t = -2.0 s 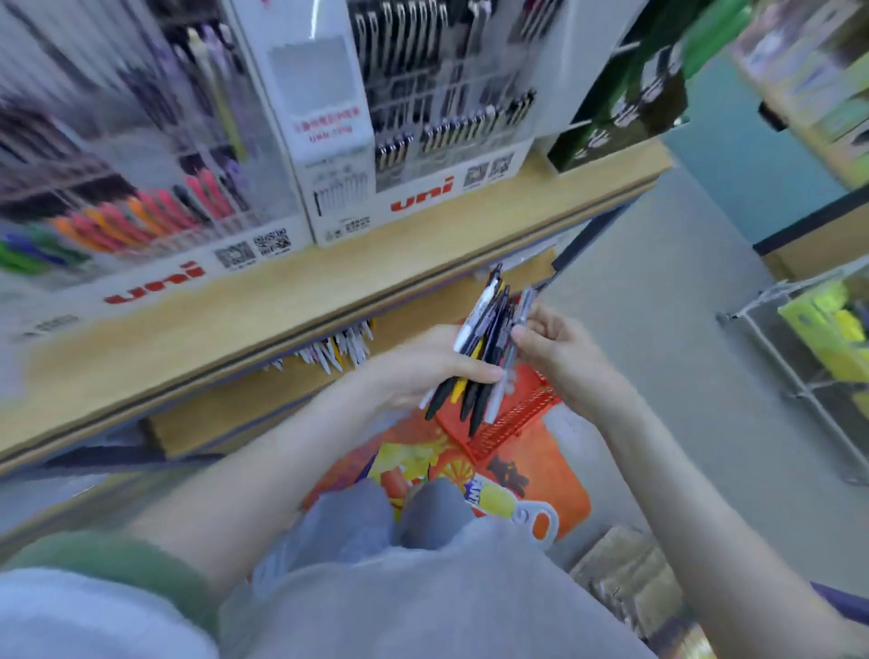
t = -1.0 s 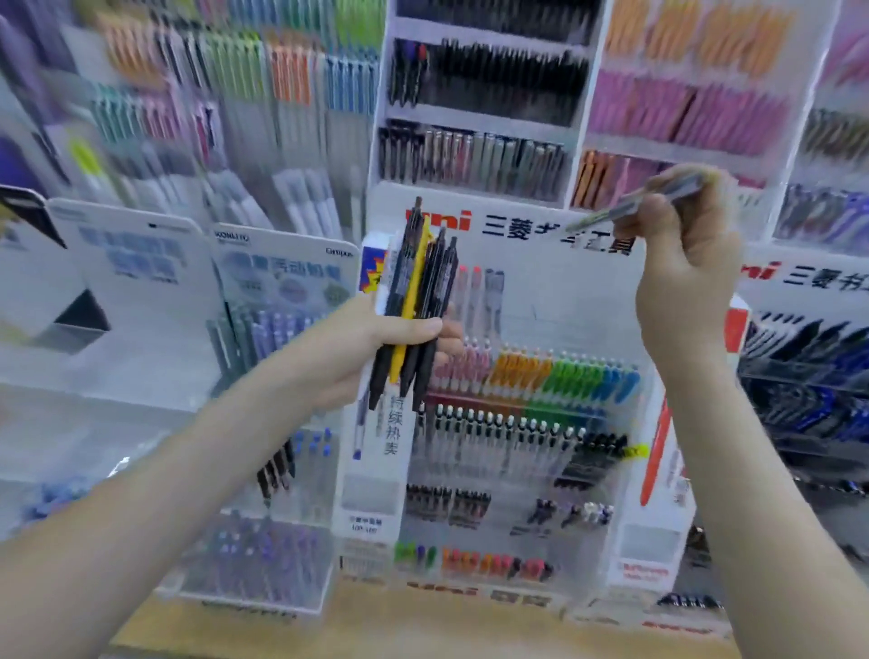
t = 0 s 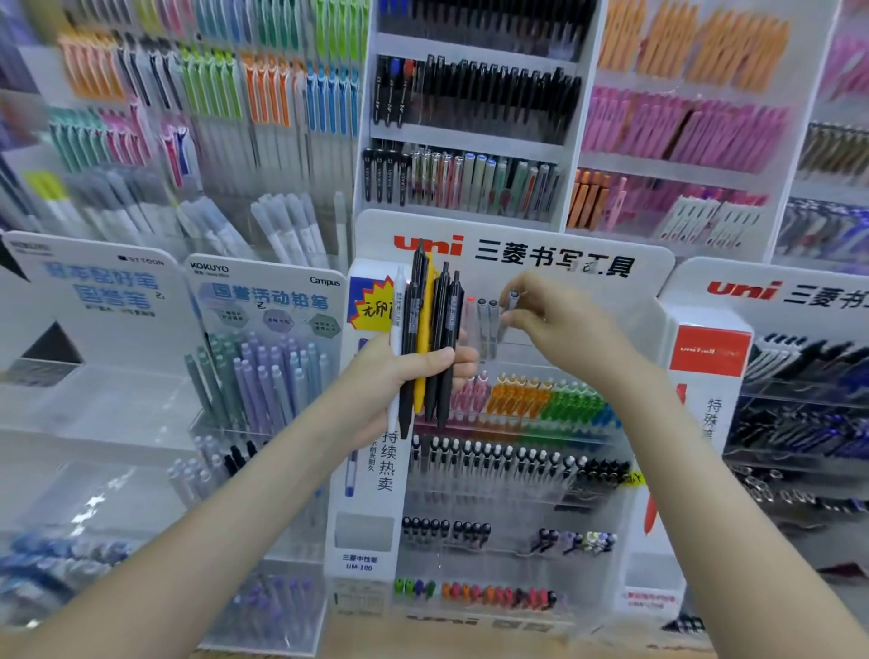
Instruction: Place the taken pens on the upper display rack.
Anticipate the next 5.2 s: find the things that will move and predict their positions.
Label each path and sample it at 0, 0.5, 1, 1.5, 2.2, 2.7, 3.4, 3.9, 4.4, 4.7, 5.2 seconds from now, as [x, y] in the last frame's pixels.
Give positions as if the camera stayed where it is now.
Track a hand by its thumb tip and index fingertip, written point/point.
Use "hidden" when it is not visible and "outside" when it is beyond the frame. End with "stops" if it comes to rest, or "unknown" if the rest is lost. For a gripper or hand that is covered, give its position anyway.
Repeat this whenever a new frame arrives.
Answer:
translucent grey pen: [508, 310] [507, 311] [510, 315] [510, 300] [507, 312] [509, 313] [514, 309] [508, 313] [504, 321] [489, 315] hidden
black pen: [449, 347] [449, 352] [439, 353] [437, 344] [438, 334] [434, 336] [445, 331] [455, 332] [452, 337] [400, 378] [33, 385]
black pen: [436, 340] [435, 347] [425, 345] [423, 337] [426, 327] [422, 329] [434, 324] [443, 328] [441, 330] [391, 368] outside
yellow pen: [424, 330] [423, 340] [411, 340] [412, 332] [413, 322] [410, 322] [420, 316] [432, 323] [430, 325] [380, 354] outside
black pen: [417, 299] [412, 310] [398, 312] [399, 306] [402, 296] [397, 297] [408, 291] [425, 290] [421, 294] [372, 326] outside
black pen: [409, 351] [409, 357] [398, 353] [399, 347] [403, 334] [399, 334] [409, 331] [420, 333] [418, 335] [362, 377] outside
white pen: [398, 315] [395, 341] [384, 350] [385, 339] [387, 328] [384, 327] [396, 318] [408, 318] [405, 320] [352, 342] outside
left hand: [452, 353]/[465, 337] [457, 361]/[466, 344] [443, 357]/[455, 341] [438, 349]/[450, 333] [442, 342]/[452, 324] [438, 341]/[448, 324] [448, 334]/[458, 318] [456, 338]/[467, 319] [454, 342]/[464, 329] [410, 381]/[414, 357] outside/[36, 412]
right hand: [501, 310]/[499, 302] [497, 320]/[506, 305] [500, 328]/[520, 306] [505, 298]/[506, 297] [500, 321]/[518, 311] [501, 323]/[502, 304] [509, 311]/[512, 293] [504, 312]/[503, 289] [499, 326]/[497, 285] [407, 348]/[406, 307] [53, 360]/[69, 337]

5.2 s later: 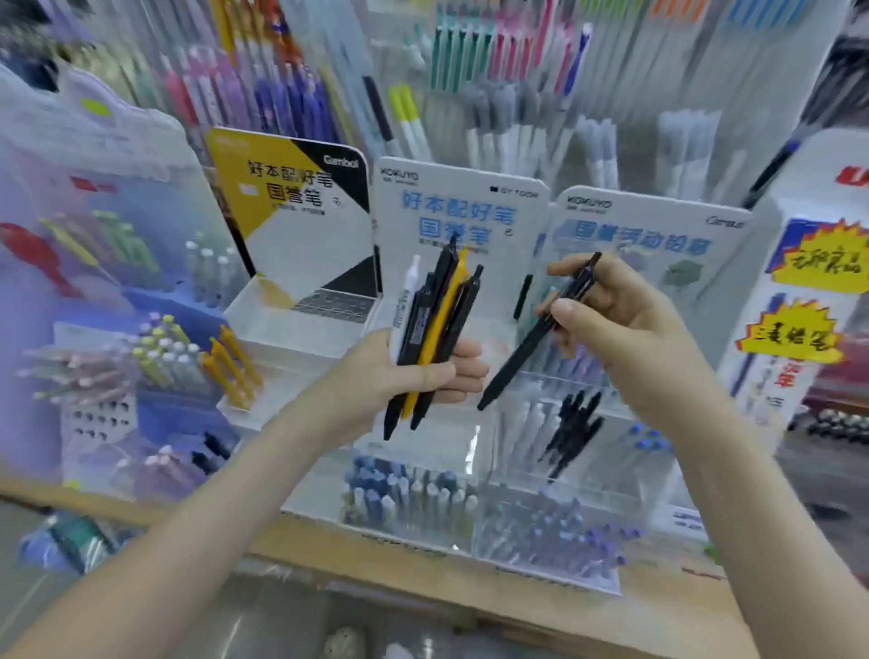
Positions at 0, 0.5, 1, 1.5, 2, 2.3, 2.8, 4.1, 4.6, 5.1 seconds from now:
black pen: [540, 330] [278, 369] [244, 427] [241, 438] [218, 432] [200, 428] [161, 418] stops
black pen: [447, 344] [144, 316] [101, 349] [134, 367] [138, 379] [190, 343] [242, 422] hidden [180, 426] [180, 426]
yellow pen: [436, 330] [154, 316] [106, 349] [141, 367] [155, 379] [190, 358] [151, 360] [229, 360] [280, 348] [260, 356]
black pen: [433, 302] [135, 296] [89, 330] [128, 346] [146, 354] [179, 338] [137, 342] [190, 365] [154, 346] [156, 361]
black pen: [410, 353] [122, 334] [74, 370] [109, 381] [120, 395] [157, 369] [120, 377] [168, 386] [133, 359] [132, 371]
white pen: [402, 323] [108, 325] [58, 360] [97, 371] [114, 379] [151, 352] [107, 370] [162, 373] [125, 348] [122, 366]
left hand: [455, 372]/[472, 352] [165, 340]/[205, 328] [119, 369]/[146, 356] [141, 394]/[168, 375] [148, 403]/[181, 384] [189, 374]/[211, 358] [158, 378]/[183, 366] [196, 390]/[230, 381] [152, 346]/[196, 360] [150, 369]/[176, 369]
right hand: [556, 305]/[549, 279] [295, 356]/[287, 349] [245, 423]/[248, 411] [241, 434]/[244, 420] [179, 371]/[187, 360] [220, 331]/[218, 329] [257, 417]/[257, 409] [230, 351]/[223, 342] [282, 347]/[272, 341] [252, 351]/[263, 357]

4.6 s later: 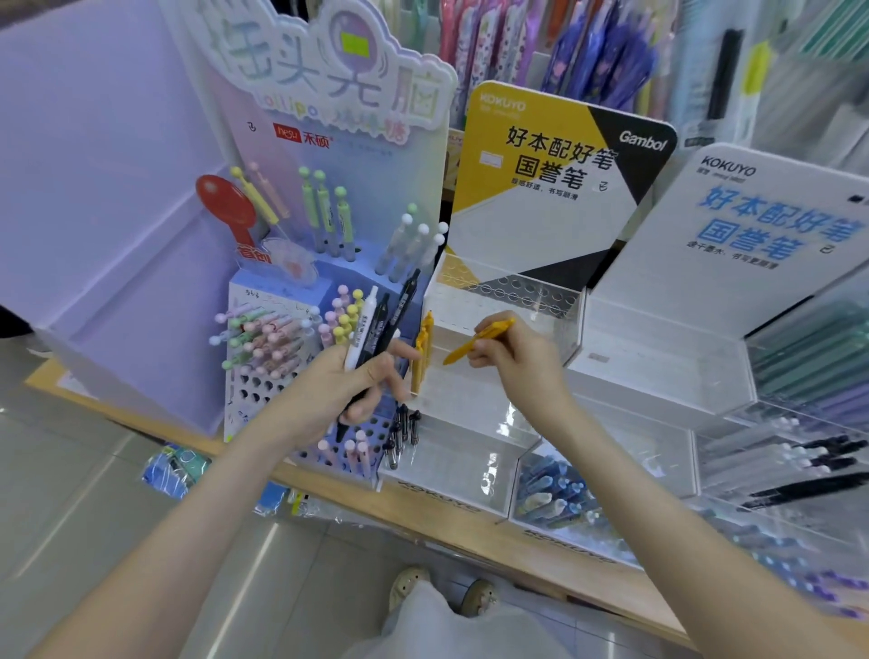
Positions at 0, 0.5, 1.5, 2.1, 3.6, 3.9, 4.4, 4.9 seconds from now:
yellow pen: [478, 341] [440, 342] stops
black pen: [386, 340] [374, 352] [453, 401] [415, 435] [406, 432] hidden hidden hidden
black pen: [367, 353] [353, 361] [335, 382] [338, 415] [421, 436] [411, 437] [405, 437] [405, 444]
white pen: [358, 340] [341, 355] [328, 367] [332, 396] [323, 403] [326, 403] [339, 401] [332, 400]
left hand: [401, 345]/[415, 355] [373, 361]/[392, 361] [359, 369]/[377, 362] [361, 406]/[380, 400] [352, 404]/[371, 402] [355, 407]/[374, 405] [367, 406]/[384, 404] [361, 405]/[377, 401]
right hand: [483, 340]/[480, 335] [440, 338]/[446, 343] [468, 389]/[460, 380] [418, 439]/[420, 419] [429, 428]/[423, 413] [419, 428]/[414, 412] [406, 453]/[403, 441] [415, 446]/[402, 409]

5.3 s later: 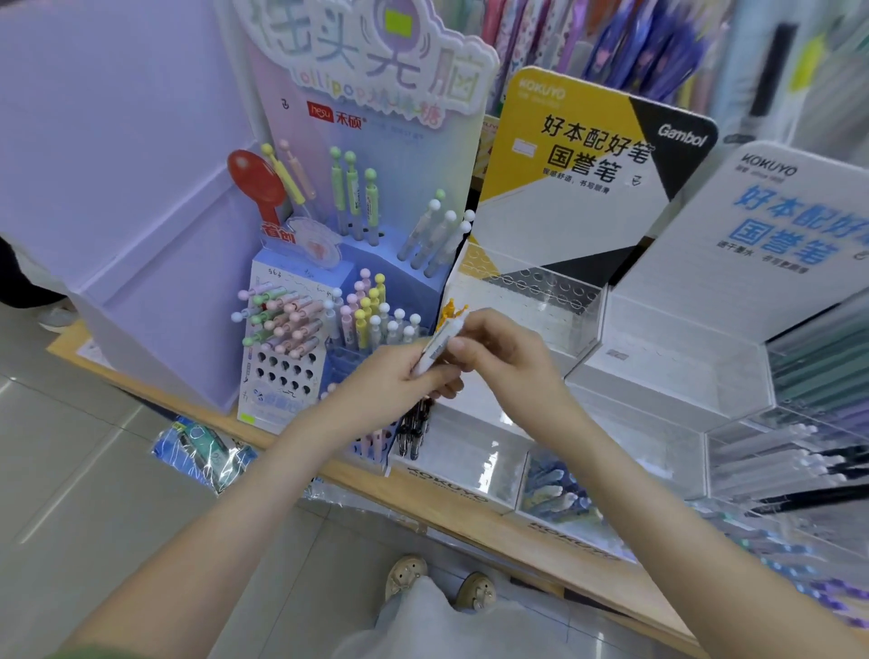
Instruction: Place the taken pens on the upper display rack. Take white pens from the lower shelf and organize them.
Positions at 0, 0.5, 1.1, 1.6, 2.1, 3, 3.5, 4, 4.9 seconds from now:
white pen: [439, 342] [529, 225] [475, 233] [486, 226] hidden hidden hidden hidden hidden
left hand: [455, 361]/[467, 368] [472, 294]/[465, 268] [457, 300]/[458, 291] [494, 316]/[498, 300] outside outside outside/[749, 623] [764, 654]/[755, 610] [673, 571]/[654, 537]
right hand: [449, 339]/[443, 338] [558, 209]/[549, 205] [485, 213]/[486, 226] [534, 292]/[540, 253] outside outside outside/[786, 651] outside/[785, 643] [702, 609]/[706, 582]

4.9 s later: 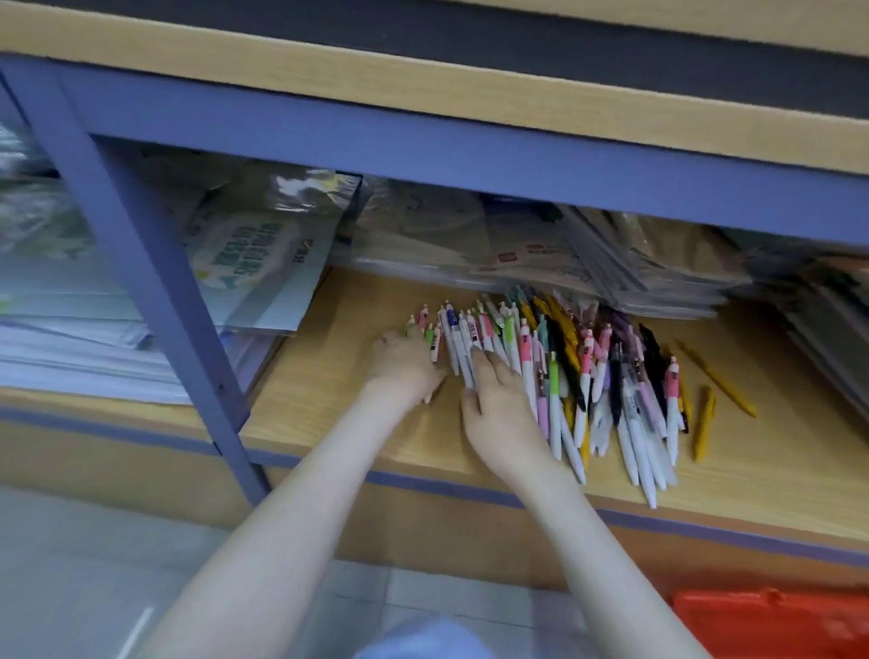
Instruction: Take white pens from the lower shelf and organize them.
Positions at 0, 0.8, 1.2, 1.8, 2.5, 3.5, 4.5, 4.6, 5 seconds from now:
bunch of white pens with pink and green clips: [424, 347] [375, 354] [369, 351] [381, 352] [367, 364] [407, 374] [382, 469] [369, 470] hidden
white pen with blue clip: [459, 342] [459, 342] [459, 342] [459, 342] [459, 342] hidden [439, 498] [438, 509] [450, 229]
left hand: [439, 364]/[407, 325] [390, 384]/[396, 369] [384, 371]/[393, 357] [417, 354]/[417, 349] [387, 364]/[397, 361] [439, 376]/[439, 368] [428, 460]/[425, 452] [426, 463]/[423, 451] unknown
right hand: [470, 383]/[474, 341] [424, 374]/[457, 348] [440, 360]/[432, 375] [378, 379]/[383, 341] [432, 367]/[438, 341] [428, 386]/[434, 392] [428, 432]/[441, 456] [424, 416]/[421, 438] unknown

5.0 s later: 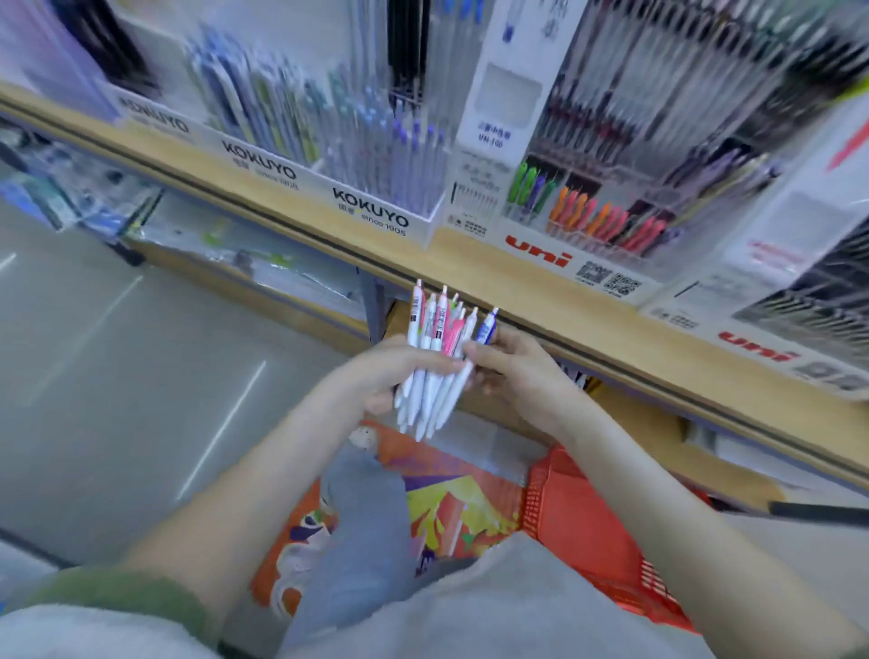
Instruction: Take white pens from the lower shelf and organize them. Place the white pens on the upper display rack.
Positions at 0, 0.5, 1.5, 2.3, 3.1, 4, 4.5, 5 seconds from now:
bunch of white pens with pink and green clips: [430, 360] [284, 98] outside outside outside outside outside outside
white pen with blue clip: [467, 364] [340, 59] outside outside outside outside stops
white pen: [452, 364] [319, 117] outside outside outside outside outside outside
left hand: [458, 373]/[465, 363] [324, 112]/[330, 106] outside outside outside outside outside outside
right hand: [459, 348]/[462, 349] [358, 20]/[338, 40] outside outside outside outside outside outside

